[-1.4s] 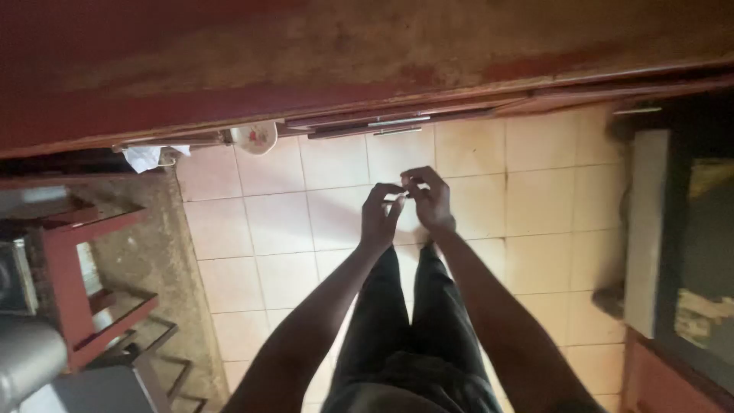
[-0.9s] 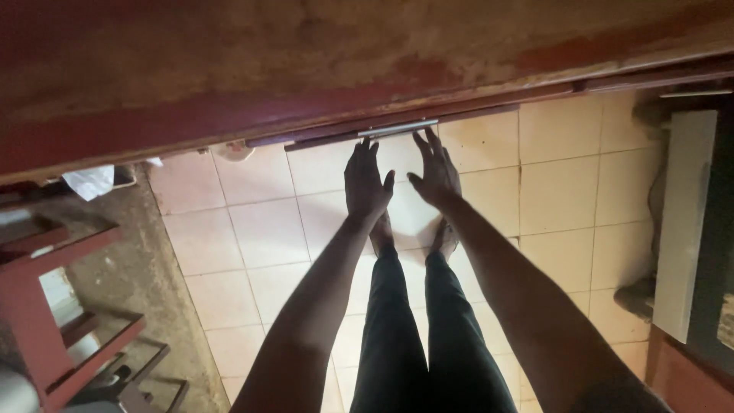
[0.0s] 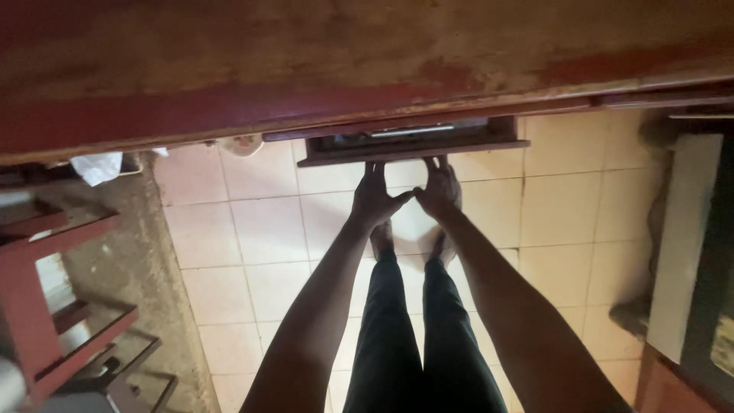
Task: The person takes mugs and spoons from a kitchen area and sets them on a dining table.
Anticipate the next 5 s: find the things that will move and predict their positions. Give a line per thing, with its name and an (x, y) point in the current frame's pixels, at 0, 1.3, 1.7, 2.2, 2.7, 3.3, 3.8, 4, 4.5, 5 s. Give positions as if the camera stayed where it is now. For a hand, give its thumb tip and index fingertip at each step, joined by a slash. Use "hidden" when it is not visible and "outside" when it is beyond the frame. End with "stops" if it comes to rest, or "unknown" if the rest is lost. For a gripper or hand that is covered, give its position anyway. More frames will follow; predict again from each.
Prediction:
wooden drawer: (412, 142) (413, 179) (410, 178) (406, 172) stops
plain white mug: hidden (389, 179) (389, 179) (389, 179) (386, 182) (362, 221) (351, 236) (354, 236) (358, 242) (362, 251)
green and blue mug: hidden (335, 160) (335, 160) (335, 160) (335, 160) (335, 160) (335, 160) (335, 160) (333, 162) (345, 187)
left hand: (414, 195)/(384, 151) (415, 257)/(382, 219) (393, 240)/(384, 227) (385, 235)/(378, 231) (388, 238)/(375, 228) (331, 228)/(357, 226) (306, 230)/(327, 220) (313, 227)/(322, 219) (316, 231)/(327, 223) (320, 240)/(337, 229)
right hand: (415, 191)/(421, 153) (424, 254)/(431, 215) (417, 219)/(420, 218) (394, 184)/(389, 166) (375, 201)/(383, 164) (342, 250)/(360, 203) (336, 193)/(338, 173) (323, 181)/(317, 151) (327, 172)/(329, 148) (342, 196)/(362, 178)

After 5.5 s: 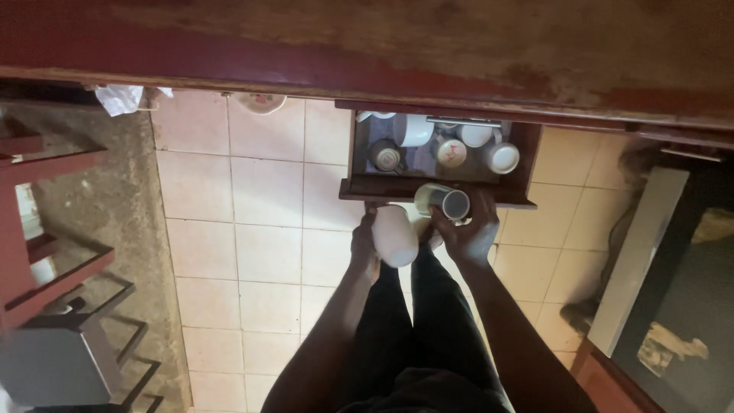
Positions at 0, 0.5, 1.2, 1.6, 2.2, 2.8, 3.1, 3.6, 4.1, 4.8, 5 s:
plain white mug: (395, 235) (406, 238) (424, 187) (428, 173) (428, 160) (412, 163) (405, 157) (407, 156) (416, 154) stops
green and blue mug: (443, 202) (451, 202) (458, 244) (464, 228) (472, 199) (479, 173) (463, 170) (464, 175) (445, 222) (472, 237) (477, 237)
cream patterned mug: (385, 156) (385, 156) (385, 156) (385, 156) (384, 155) (383, 154) (376, 157) (383, 170) (399, 180) (454, 181) (463, 188)
left hand: (369, 210)/(386, 213) (383, 206)/(397, 217) (405, 166)/(403, 164) (410, 157)/(413, 154) (396, 170)/(395, 140) (376, 157)/(387, 133) (379, 175)/(373, 134) (386, 187)/(381, 146) (407, 190)/(400, 152) (422, 221)/(409, 210) (436, 218)/(432, 194)
right hand: (432, 208)/(453, 190) (443, 211)/(464, 190) (429, 213)/(451, 199) (426, 195)/(447, 167) (439, 189)/(451, 158) (425, 183)/(432, 155) (413, 181)/(423, 158) (406, 177)/(419, 148) (413, 197)/(413, 185) (466, 202)/(473, 206) (479, 208)/(478, 204)

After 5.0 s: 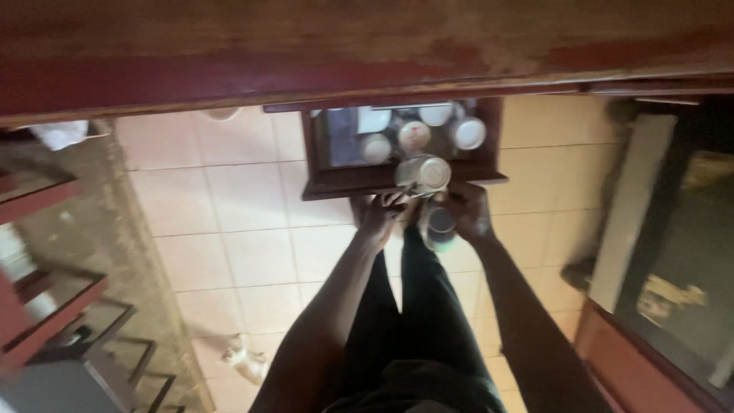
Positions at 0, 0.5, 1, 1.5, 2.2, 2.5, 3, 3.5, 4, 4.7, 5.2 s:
wooden drawer: (404, 150) (403, 155) (396, 146) (393, 121) (390, 112) (389, 108) (387, 102) (387, 102) (387, 102) hidden hidden
green and blue mug: (438, 226) (447, 230) (459, 220) (467, 189) (454, 213) (454, 264) (454, 369) outside outside outside outside
cream patterned mug: (423, 174) (441, 185) (457, 175) (457, 150) (449, 174) (449, 236) (425, 303) outside outside outside outside
left hand: (403, 208)/(397, 183) (404, 196)/(414, 186) (422, 188)/(413, 170) (413, 134)/(418, 118) (417, 169)/(422, 144) (421, 252)/(419, 204) (423, 302)/(404, 254) outside/(499, 348) outside outside outside
right hand: (437, 196)/(435, 191) (449, 209)/(450, 197) (464, 196)/(466, 186) (463, 172)/(469, 156) (453, 203)/(470, 183) (457, 275)/(478, 245) (445, 345)/(460, 336) outside outside outside outside

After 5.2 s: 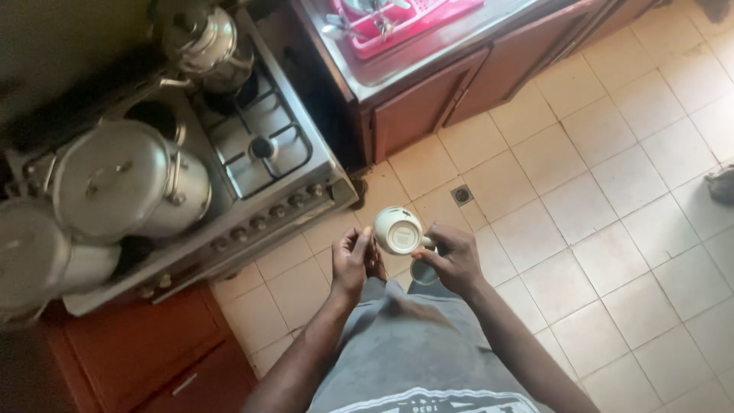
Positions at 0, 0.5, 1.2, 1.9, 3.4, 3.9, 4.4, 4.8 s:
green and blue mug: (424, 270) (461, 135) (468, 26) outside outside stops
cream patterned mug: (398, 231) (436, 102) (438, 5) outside outside stops
left hand: (368, 231)/(369, 249) (396, 109)/(396, 123) (394, 12)/(395, 22) outside outside (380, 3)/outside (378, 7)/(376, 1) outside
right hand: (410, 256)/(427, 247) (450, 119)/(466, 122) (455, 13)/(473, 16) outside outside stops

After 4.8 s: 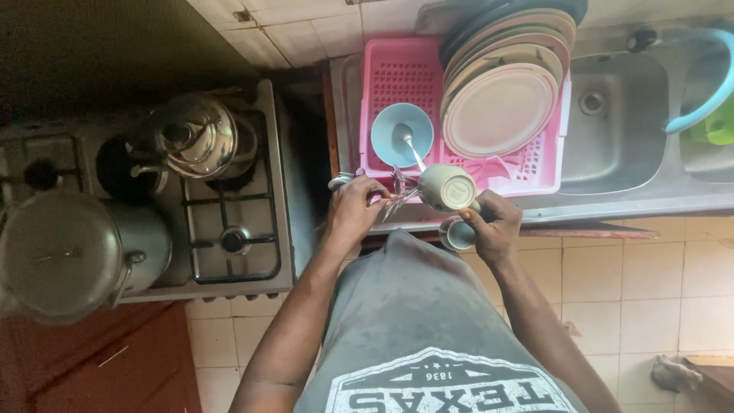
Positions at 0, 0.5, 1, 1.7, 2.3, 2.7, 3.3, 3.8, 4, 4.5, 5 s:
green and blue mug: (458, 233) (465, 242) (472, 257) (559, 325) outside outside outside outside outside outside outside
cream patterned mug: (447, 188) (459, 194) (475, 209) (586, 285) outside outside outside outside outside outside outside
pair of metal spoons: (374, 197) (373, 192) (388, 236) (503, 262) (654, 402) outside outside outside outside outside outside
left hand: (389, 202)/(386, 193) (399, 188)/(398, 185) (390, 174)/(389, 186) (538, 210)/(522, 232) (708, 392)/(718, 397) outside outside outside outside outside outside
right hand: (457, 208)/(472, 211) (469, 218)/(484, 221) (482, 235)/(495, 241) (589, 317)/(575, 313) outside outside outside outside outside outside outside

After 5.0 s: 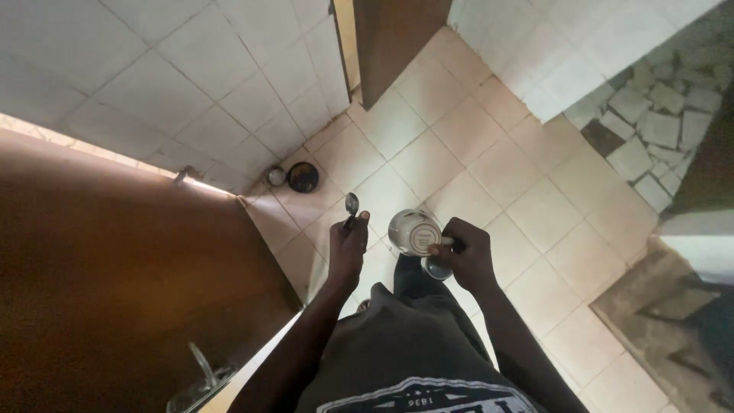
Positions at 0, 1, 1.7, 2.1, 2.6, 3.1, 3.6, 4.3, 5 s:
green and blue mug: (436, 267) outside outside outside outside outside outside outside outside
cream patterned mug: (415, 233) outside outside outside outside outside outside outside outside
pair of metal spoons: (351, 218) outside hidden hidden outside outside outside outside outside
brown wooden door: (396, 40) (396, 40) outside outside (601, 36) stops
left hand: (365, 210)/(361, 238) outside outside outside outside outside outside outside outside
right hand: (429, 245)/(447, 243) outside outside outside outside outside outside outside outside

